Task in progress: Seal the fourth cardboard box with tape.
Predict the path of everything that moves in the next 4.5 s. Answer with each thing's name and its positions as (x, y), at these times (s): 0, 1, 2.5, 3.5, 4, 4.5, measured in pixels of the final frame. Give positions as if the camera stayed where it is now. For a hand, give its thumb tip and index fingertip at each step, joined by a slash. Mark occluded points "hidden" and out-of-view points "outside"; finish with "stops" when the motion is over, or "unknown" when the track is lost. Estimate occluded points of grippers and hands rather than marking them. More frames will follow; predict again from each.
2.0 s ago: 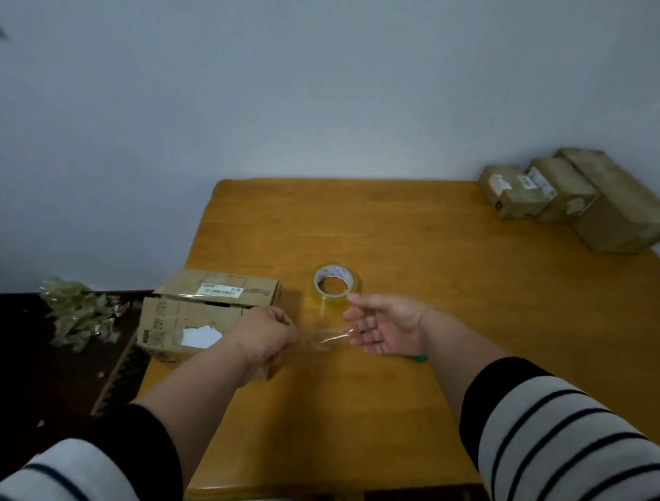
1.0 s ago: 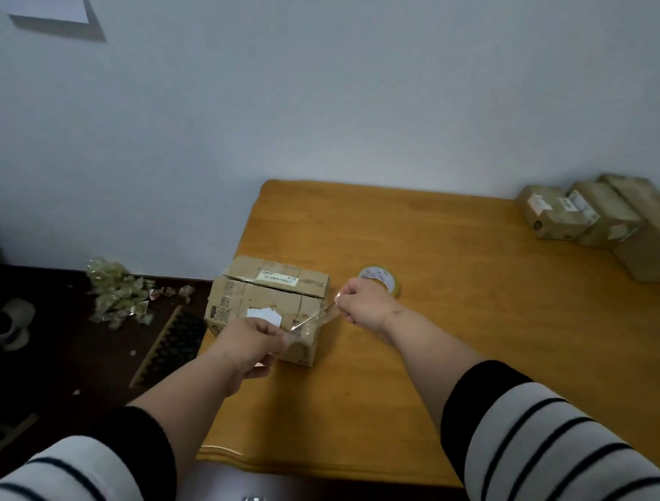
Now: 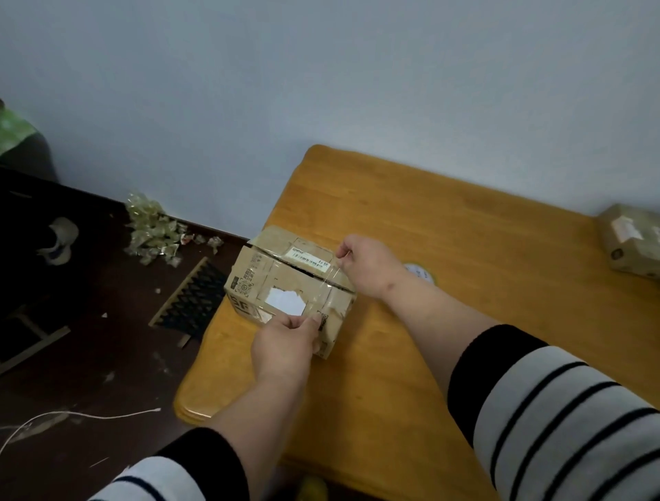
cardboard box with torn white label: (291, 287) (293, 285) (297, 280) (304, 282) stops
cut strip of clear tape: (330, 287) (330, 288) (335, 294) (335, 310) (347, 299) (348, 301)
left hand: (315, 312)/(313, 326) (310, 308)/(308, 333) (320, 317)/(321, 334) (337, 291)/(332, 264) (338, 267)/(333, 251) (335, 264)/(352, 261)
right hand: (338, 257)/(335, 257) (341, 256)/(339, 254) (330, 297)/(339, 256) (332, 297)/(353, 250) (344, 272)/(368, 249) (358, 273)/(376, 254)

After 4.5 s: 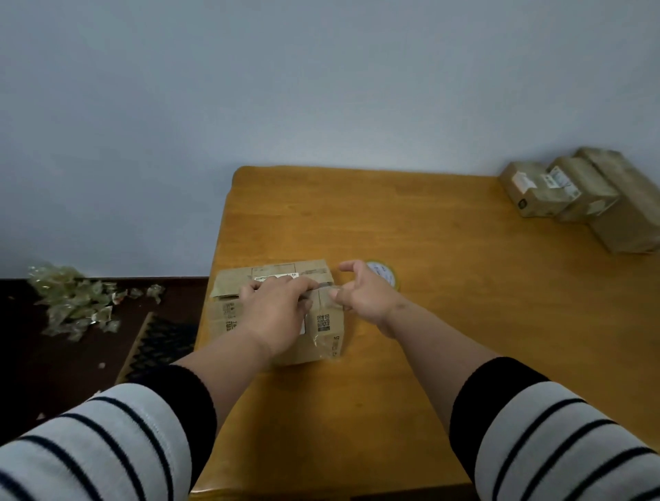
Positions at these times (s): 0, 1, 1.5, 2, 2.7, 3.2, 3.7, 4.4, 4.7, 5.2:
cardboard box with torn white label: (278, 312) (285, 334) (284, 324) (280, 325) (280, 327) (282, 325) (280, 328) (292, 334) stops
roll of yellowish packing tape: (379, 276) (379, 276) (379, 276) (379, 276) (379, 276) (379, 276) (379, 276) (372, 277) (375, 277) (376, 243)
cut strip of clear tape: (325, 320) (334, 345) (325, 337) hidden hidden hidden hidden hidden hidden hidden
left hand: (303, 289)/(318, 281) (310, 318)/(313, 317) (300, 316)/(309, 290) (340, 360)/(303, 294) (331, 357)/(304, 295) (321, 350)/(290, 293) (265, 320)/(226, 288) (269, 262)/(262, 249) (301, 246)/(294, 235) (309, 232)/(303, 220)
right hand: (327, 291)/(337, 267) (323, 312)/(330, 316) (328, 365)/(333, 289) (317, 363)/(314, 303) (323, 364)/(319, 302) (322, 364)/(316, 303) (296, 329)/(307, 285) (369, 297)/(363, 280) (383, 300)/(374, 298) (377, 252)/(372, 248)

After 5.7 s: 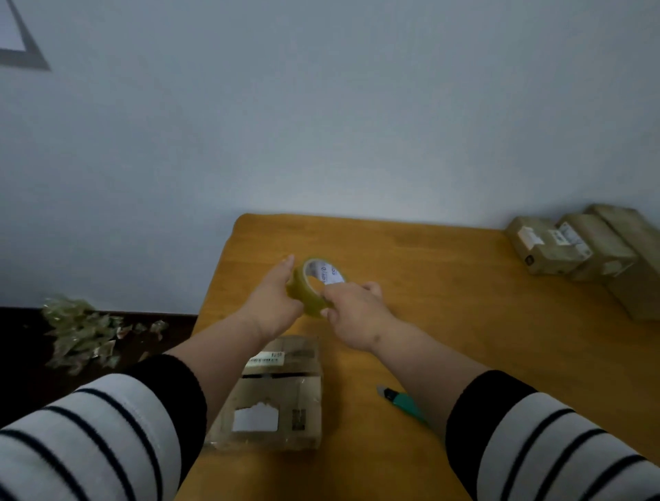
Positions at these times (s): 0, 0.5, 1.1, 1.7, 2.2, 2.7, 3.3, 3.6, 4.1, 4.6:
roll of yellowish packing tape: (318, 286) (215, 319) (203, 358) (280, 361) (300, 362) (267, 377) (234, 397) (222, 404) (225, 391) (217, 365)
left hand: (307, 306)/(291, 255) (201, 321)/(199, 285) (177, 347)/(189, 302) (245, 337)/(261, 307) (273, 326)/(275, 340) (215, 328)/(216, 342) (149, 338)/(156, 349) (160, 360)/(151, 367) (171, 380)/(169, 380) (183, 367)/(177, 371)
right hand: (325, 304)/(321, 306) (230, 335)/(224, 342) (207, 322)/(205, 336) (268, 337)/(272, 344) (288, 341)/(293, 341) (257, 356)/(298, 369) (236, 361)/(251, 365) (210, 361)/(243, 362) (218, 366)/(242, 362) (208, 342)/(234, 339)

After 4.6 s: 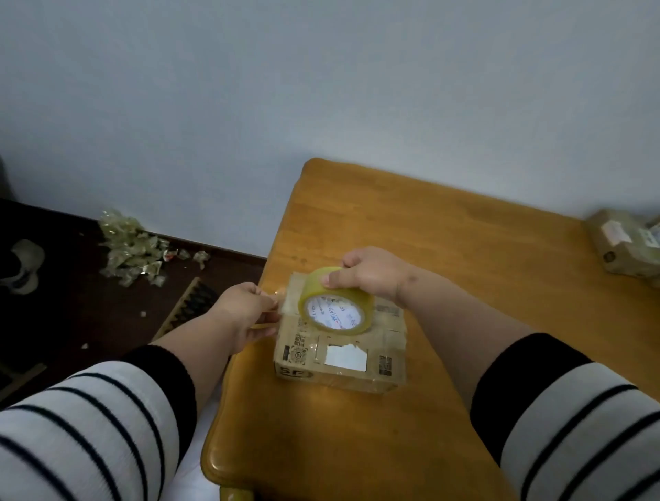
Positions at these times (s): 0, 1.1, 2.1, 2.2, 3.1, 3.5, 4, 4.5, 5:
roll of yellowish packing tape: (336, 302) (331, 303) (333, 307) (334, 308) (446, 328) (455, 343) (452, 357) (449, 362) (441, 368)
left hand: (277, 298)/(272, 301) (281, 319)/(283, 324) (309, 328)/(293, 291) (326, 341)/(292, 295) (328, 339)/(289, 293) (326, 335)/(296, 293) (332, 330)/(324, 292) (345, 332)/(326, 292) (374, 336)/(332, 290)
right hand: (319, 279)/(347, 280) (308, 285)/(327, 285) (337, 288)/(334, 291) (338, 294)/(342, 300) (407, 305)/(444, 307) (417, 302)/(445, 320) (417, 315)/(442, 333) (412, 321)/(438, 335) (409, 329)/(433, 346)

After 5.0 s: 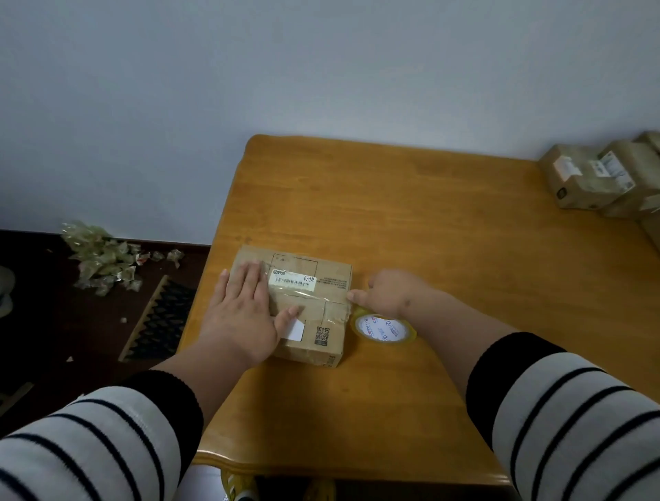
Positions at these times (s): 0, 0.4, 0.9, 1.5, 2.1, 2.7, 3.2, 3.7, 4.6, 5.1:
cardboard box with torn white label: (287, 306) (285, 307) (284, 307) (284, 310) (286, 311) (287, 311) (286, 313) (281, 309) (271, 312) (234, 314)
roll of yellowish packing tape: (383, 322) (381, 320) (378, 320) (377, 318) (375, 315) (376, 316) (373, 309) (377, 286) (320, 241) (268, 223)
left hand: (295, 299)/(262, 261) (321, 320)/(307, 271) (355, 344)/(343, 284) (341, 311)/(341, 268) (338, 325)/(317, 253) (330, 310)/(311, 249) (296, 277)/(257, 232) (236, 277)/(228, 276) (229, 265)/(229, 305) (257, 283)/(235, 218)
right hand: (346, 289)/(376, 304) (346, 291)/(374, 302) (346, 291)/(369, 299) (354, 289)/(365, 299) (356, 293)/(366, 291) (362, 296)/(373, 294) (368, 297)/(377, 293) (374, 274)/(385, 273) (314, 217)/(316, 218) (266, 179)/(268, 192)

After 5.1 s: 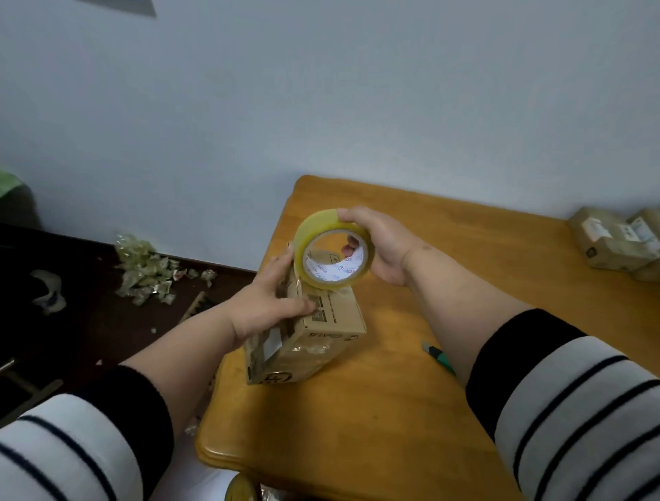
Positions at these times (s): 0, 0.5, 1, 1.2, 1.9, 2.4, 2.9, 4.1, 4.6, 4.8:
cardboard box with torn white label: (304, 322) (328, 311) (337, 308) (336, 308) (339, 310) (338, 309) (333, 309) (349, 370) (363, 377) (365, 373)
roll of yellowish packing tape: (333, 250) (315, 252) (376, 257) (402, 269) (409, 284) (411, 300) (398, 300) (345, 300) (342, 308) (346, 315)
left hand: (322, 299)/(302, 244) (314, 293)/(311, 271) (317, 288)/(304, 246) (317, 289)/(303, 246) (323, 290)/(321, 252) (319, 290)/(318, 255) (336, 270)/(301, 249) (309, 323)/(294, 286) (321, 345)/(316, 311) (321, 344)/(317, 313)
right hand: (336, 214)/(336, 225) (311, 221)/(312, 247) (369, 220)/(368, 239) (388, 217)/(412, 253) (383, 248)/(419, 256) (382, 268)/(401, 263) (369, 271)/(383, 265) (346, 279)/(346, 284) (334, 284)/(333, 299) (347, 300)/(344, 307)

